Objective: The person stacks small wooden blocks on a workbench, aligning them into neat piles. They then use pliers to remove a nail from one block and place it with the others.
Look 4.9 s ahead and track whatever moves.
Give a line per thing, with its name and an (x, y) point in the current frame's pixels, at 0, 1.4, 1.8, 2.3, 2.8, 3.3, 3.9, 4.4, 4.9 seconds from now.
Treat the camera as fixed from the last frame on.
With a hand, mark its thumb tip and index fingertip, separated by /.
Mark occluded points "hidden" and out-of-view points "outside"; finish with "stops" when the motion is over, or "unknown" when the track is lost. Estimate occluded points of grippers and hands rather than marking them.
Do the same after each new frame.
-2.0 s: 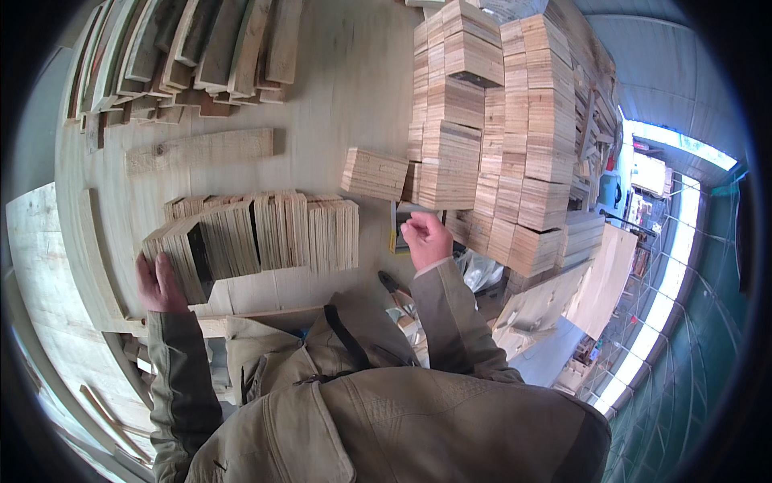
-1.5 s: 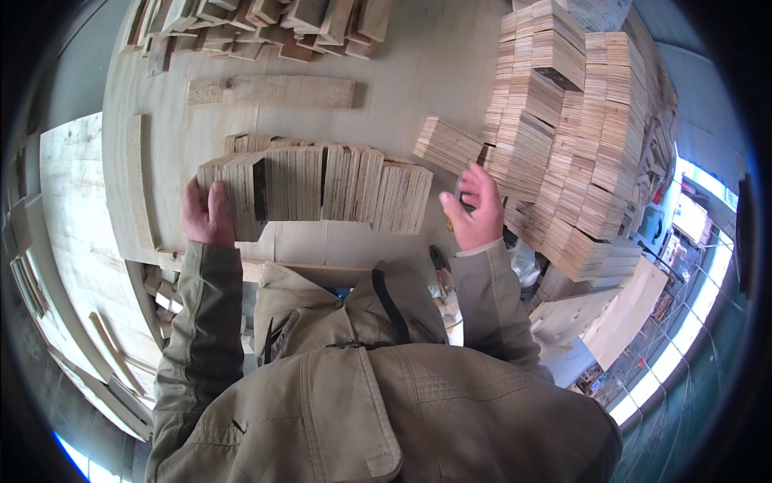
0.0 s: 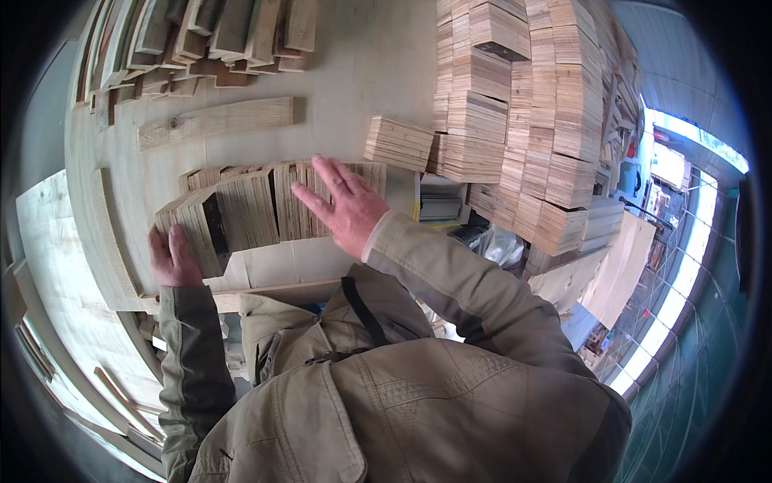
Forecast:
layered plywood block: (302, 200) (329, 188) (502, 86) (503, 75) (499, 74) (494, 69) (498, 114) stops
left hand: (171, 226)/(167, 216) (172, 229)/(167, 220) (172, 227)/(163, 218) (172, 228)/(166, 218) (172, 231)/(164, 219) (182, 230)/(171, 219) (185, 223)/(172, 213) (183, 239)/(170, 221) (237, 251)/(168, 221)
right hand: (333, 221)/(294, 185) (345, 233)/(341, 163) (471, 114)/(519, 81) (476, 93)/(525, 78) (479, 84)/(513, 74) (457, 92)/(494, 60) (292, 242)/(269, 177) (231, 279)/(183, 216) (265, 243)/(231, 179)

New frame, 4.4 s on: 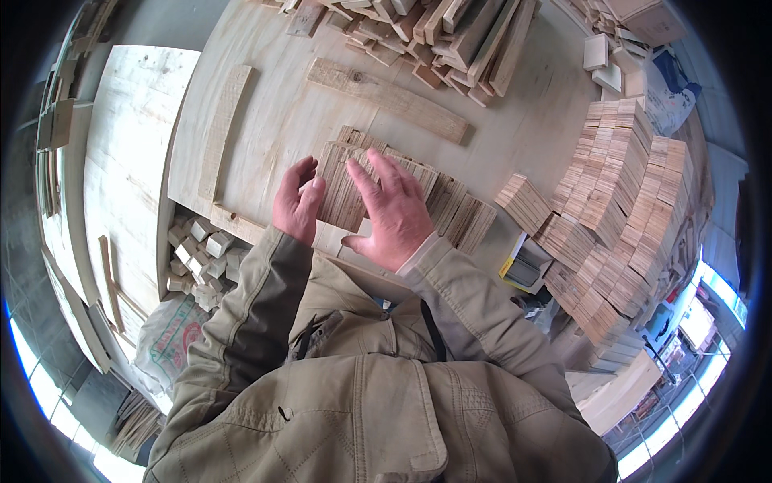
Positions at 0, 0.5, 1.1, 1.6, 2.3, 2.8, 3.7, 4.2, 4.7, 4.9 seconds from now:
layered plywood block: (388, 199) (400, 196) (411, 221) (410, 225) (433, 222) (427, 225) (440, 226) (451, 240) (449, 248) (449, 252)
layered plywood block with black face: (343, 185) (343, 185) (343, 185) (343, 185) (343, 185) (343, 185) (338, 186) (287, 200) stops
left hand: (321, 179)/(308, 156) (362, 218)/(312, 155) (339, 206)/(303, 167) (329, 206)/(307, 177) (349, 215)/(301, 162) (348, 216)/(301, 162) (338, 222)/(285, 165) (297, 229)/(243, 188) stops
right hand: (349, 239)/(354, 161) (384, 226)/(392, 157) (399, 250)/(408, 187) (397, 253)/(410, 191) (415, 248)/(440, 191) (411, 251)/(432, 193) (423, 253)/(447, 195) (436, 266)/(461, 215) unknown

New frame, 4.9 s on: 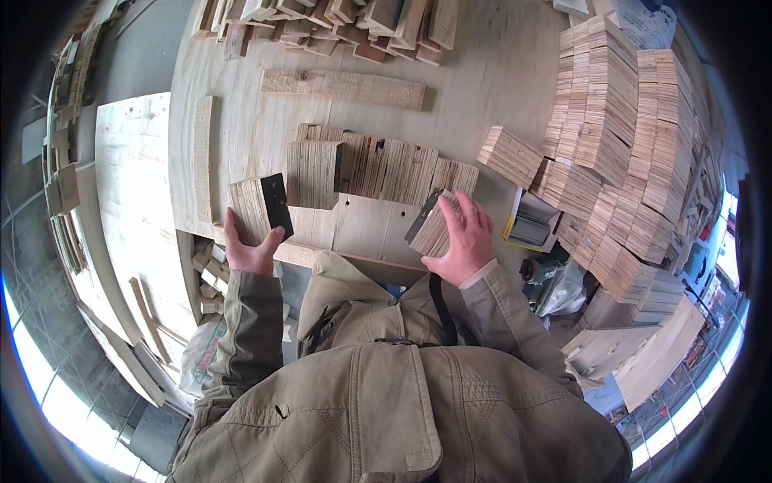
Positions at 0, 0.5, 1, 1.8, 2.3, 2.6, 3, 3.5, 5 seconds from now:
layered plywood block: (435, 223) (435, 223) (435, 223) (438, 222) (468, 220) (475, 232) (464, 231) (567, 201) (573, 190)
layered plywood block with black face: (261, 209) (260, 209) (258, 206) (262, 202) (282, 196) (310, 196) (350, 199) (374, 196) (404, 179)
left hand: (277, 229)/(228, 208) (275, 230)/(229, 209) (274, 229)/(225, 206) (276, 227)/(226, 201) (294, 231)/(240, 190) (322, 235)/(263, 183) (356, 244)/(303, 179) (373, 243)/(326, 173) (386, 218)/(371, 170)
right hand: (429, 256)/(441, 198) (429, 256)/(441, 198) (430, 255)/(442, 198) (434, 253)/(451, 197) (459, 252)/(490, 198) (466, 261)/(492, 210) (458, 258)/(476, 205) (550, 209)/(609, 201) (500, 170)/(510, 133)

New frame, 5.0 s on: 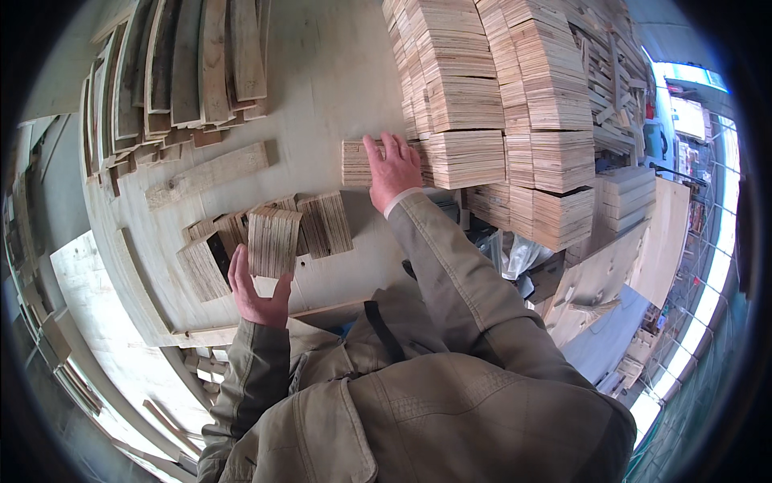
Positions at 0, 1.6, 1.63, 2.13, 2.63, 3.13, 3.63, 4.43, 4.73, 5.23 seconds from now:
plywood block with protruding nails: (376, 163) (367, 215) (370, 215) (352, 305) (303, 384) (275, 350) (275, 343) (280, 350) (277, 360) (277, 349)
orange-handled pliers: (426, 279) (426, 279) (426, 279) (426, 279) (426, 279) (425, 278) (437, 240) (416, 295) (368, 330) (346, 329)
left hand: (283, 277)/(243, 246) (351, 353)/(354, 344) (350, 352)/(352, 343) (336, 336)/(339, 322) (317, 390)/(308, 351) (274, 361)/(268, 326) (268, 355)/(266, 322) (267, 358)/(273, 325) (263, 365)/(271, 335) (264, 351)/(271, 325)
right hand: (379, 175)/(369, 136) (376, 248)/(404, 195) (380, 246)/(407, 195) (361, 324)/(392, 302) (310, 374)/(317, 390) (423, 301)/(434, 291) (444, 270)/(452, 249) (418, 320)/(423, 313) (385, 351)/(381, 351) (365, 346)/(361, 344)

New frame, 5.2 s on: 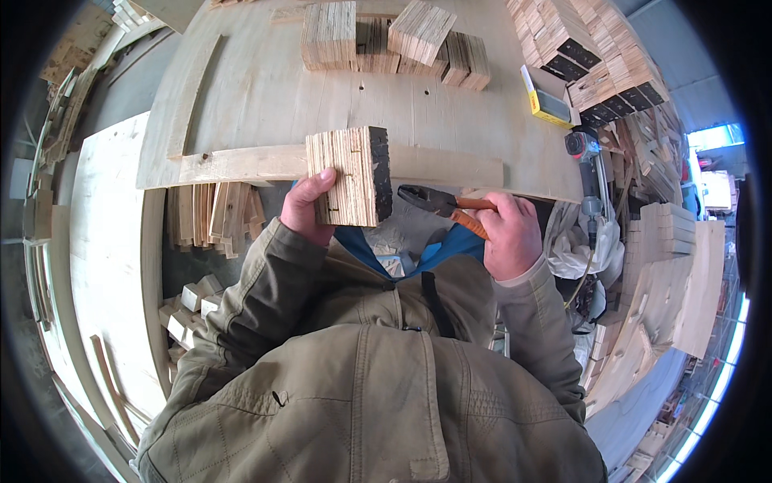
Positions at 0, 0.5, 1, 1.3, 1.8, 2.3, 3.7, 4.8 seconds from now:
plywood block with protruding nails: (349, 176) (358, 179) (362, 180) (362, 182) (360, 180) (378, 181) (362, 162) (357, 175)
orange-handled pliers: (451, 205) (439, 212) (440, 215) (439, 215) (438, 218) (442, 236) (432, 224) (434, 232)
left hand: (325, 170)/(350, 156) (348, 173)/(353, 156) (357, 174)/(357, 155) (358, 174)/(359, 156) (354, 172)/(355, 153) (380, 190)/(365, 150) (320, 154)/(357, 132) (346, 165)/(360, 150)
right hand: (482, 223)/(478, 218) (476, 222)/(471, 216) (480, 228)/(478, 225) (484, 228)/(476, 220) (477, 235)/(473, 210) (463, 247)/(469, 234) (427, 244)/(436, 232) (448, 253)/(450, 235)

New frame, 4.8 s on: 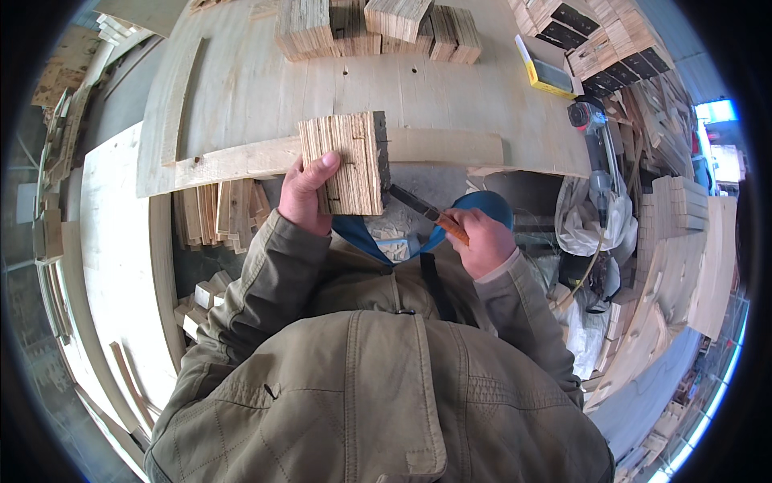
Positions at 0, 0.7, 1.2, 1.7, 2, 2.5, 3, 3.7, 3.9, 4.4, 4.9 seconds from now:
plywood block with protruding nails: (344, 163) (354, 172) (360, 178) (353, 177) (360, 183) (364, 187) (364, 188) (368, 190) (374, 187) (377, 173) (361, 151)
orange-handled pliers: (434, 215) (435, 213) (436, 218) (452, 198) (445, 198) (446, 202) (446, 205) (443, 219) (445, 225) (446, 208) (420, 177)
left hand: (329, 154)/(346, 137) (350, 169)/(347, 145) (359, 179)/(351, 150) (351, 175)/(346, 147) (358, 181)/(349, 153) (362, 187)/(352, 154) (363, 191)/(350, 155) (368, 197)/(350, 156) (369, 198)/(352, 151) (381, 182)/(349, 138) (352, 150)/(339, 123)
right hand: (449, 236)/(450, 218) (466, 234)/(463, 203) (469, 234)/(468, 214) (478, 221)/(480, 191) (473, 220)/(475, 187) (474, 224)/(475, 193) (472, 225)/(474, 198) (459, 238)/(469, 228) (457, 237)/(465, 230) (451, 219)/(464, 218) (420, 205)/(431, 201)

